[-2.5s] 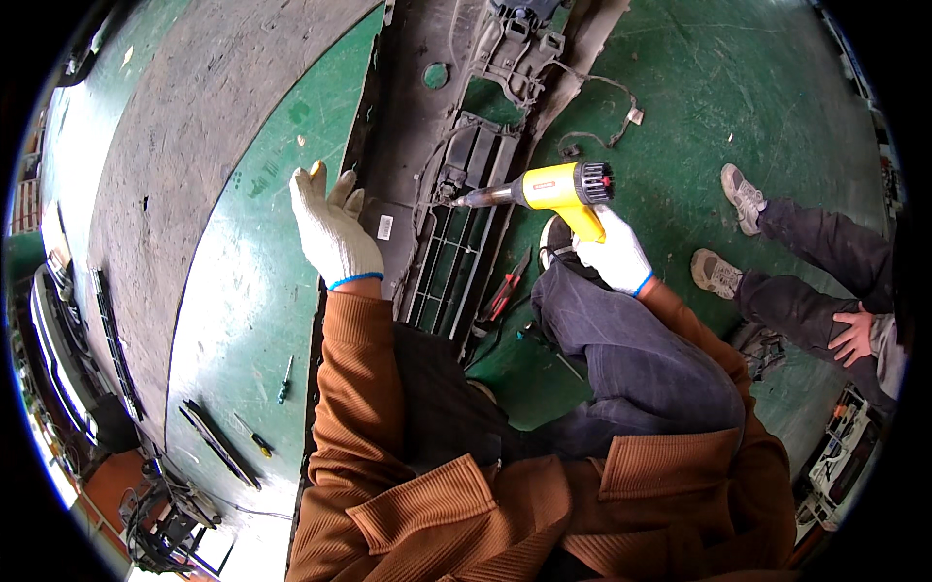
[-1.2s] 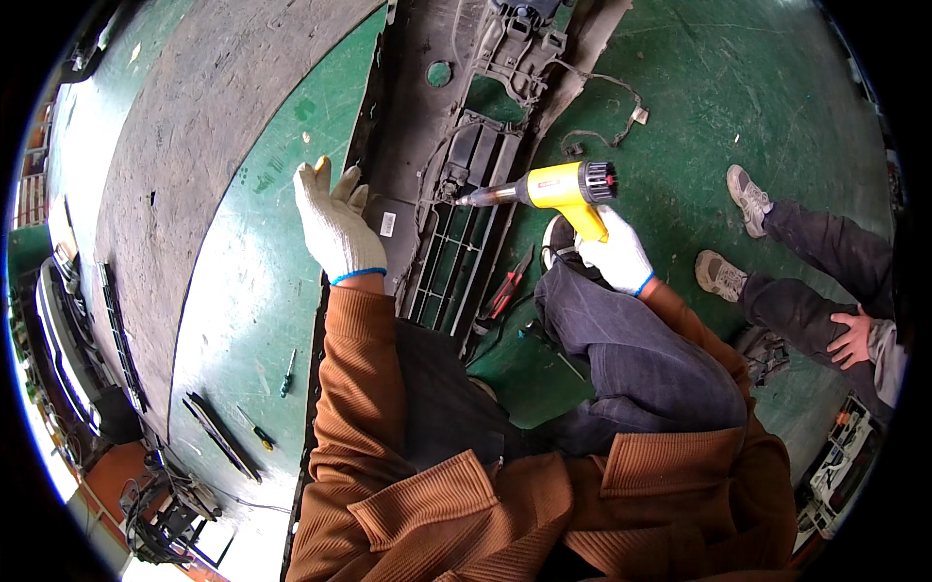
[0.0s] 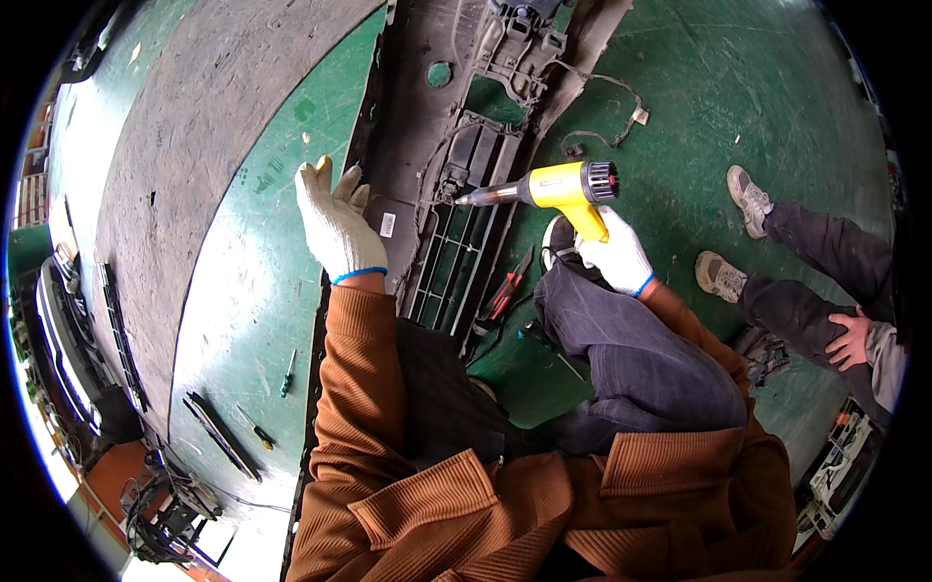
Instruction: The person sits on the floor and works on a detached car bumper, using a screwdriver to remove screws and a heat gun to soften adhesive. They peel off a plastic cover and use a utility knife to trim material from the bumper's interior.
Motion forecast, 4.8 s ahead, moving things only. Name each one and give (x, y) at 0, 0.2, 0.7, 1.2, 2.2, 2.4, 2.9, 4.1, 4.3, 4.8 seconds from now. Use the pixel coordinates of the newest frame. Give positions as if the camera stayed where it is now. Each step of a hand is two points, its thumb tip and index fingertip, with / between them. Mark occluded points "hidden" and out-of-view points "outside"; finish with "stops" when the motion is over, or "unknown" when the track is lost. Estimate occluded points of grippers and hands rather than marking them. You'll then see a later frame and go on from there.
yellow heat gun: (561, 188) (560, 188) (682, 228) (658, 239) stops
red utility knife: (507, 288) (507, 288) (507, 288) (507, 288) (543, 201) (527, 176) (492, 214) stops
lit cigarette: (320, 163) (321, 163) (317, 168) (308, 175) (239, 240) (285, 278) (293, 265) stops
left hand: (302, 174)/(313, 164) (301, 173)/(312, 164) (299, 179)/(306, 166) (288, 187)/(300, 173) (234, 256)/(239, 246) (302, 266)/(287, 268) (317, 258)/(300, 255) stops
right hand: (581, 242)/(579, 219) (581, 242)/(579, 219) (658, 238)/(652, 238) (593, 235)/(597, 226) (542, 229)/(529, 207) (534, 203)/(513, 158) (491, 221)/(495, 226) (470, 199)/(503, 228) (469, 199)/(503, 229) (479, 206)/(491, 207)

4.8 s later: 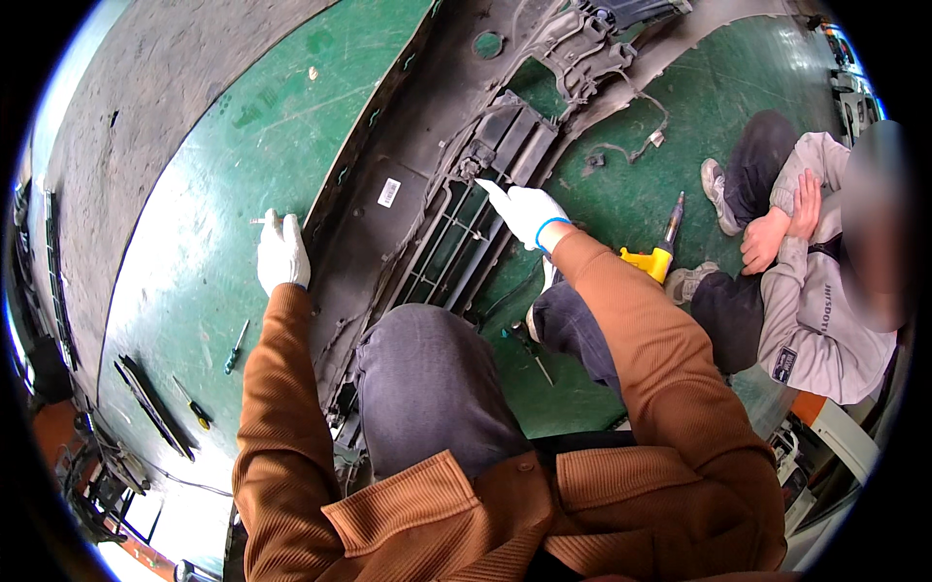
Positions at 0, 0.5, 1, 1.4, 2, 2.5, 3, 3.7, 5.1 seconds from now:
yellow heat gun: (657, 262) (657, 262) (657, 262) (657, 262) (657, 262) (657, 262) (657, 262) (652, 235) (531, 127)
red utility knife: (501, 198) (498, 197) (490, 213) (496, 203) (490, 212) (471, 215) (493, 323) (493, 323) hidden
right hand: (491, 192)/(497, 196) (493, 197)/(483, 184) (488, 216)/(475, 204) (487, 199)/(504, 222) (481, 212)/(493, 210) (457, 215)/(476, 246) (551, 215)/(543, 225) (641, 239)/(641, 244) (572, 178)/(593, 145)

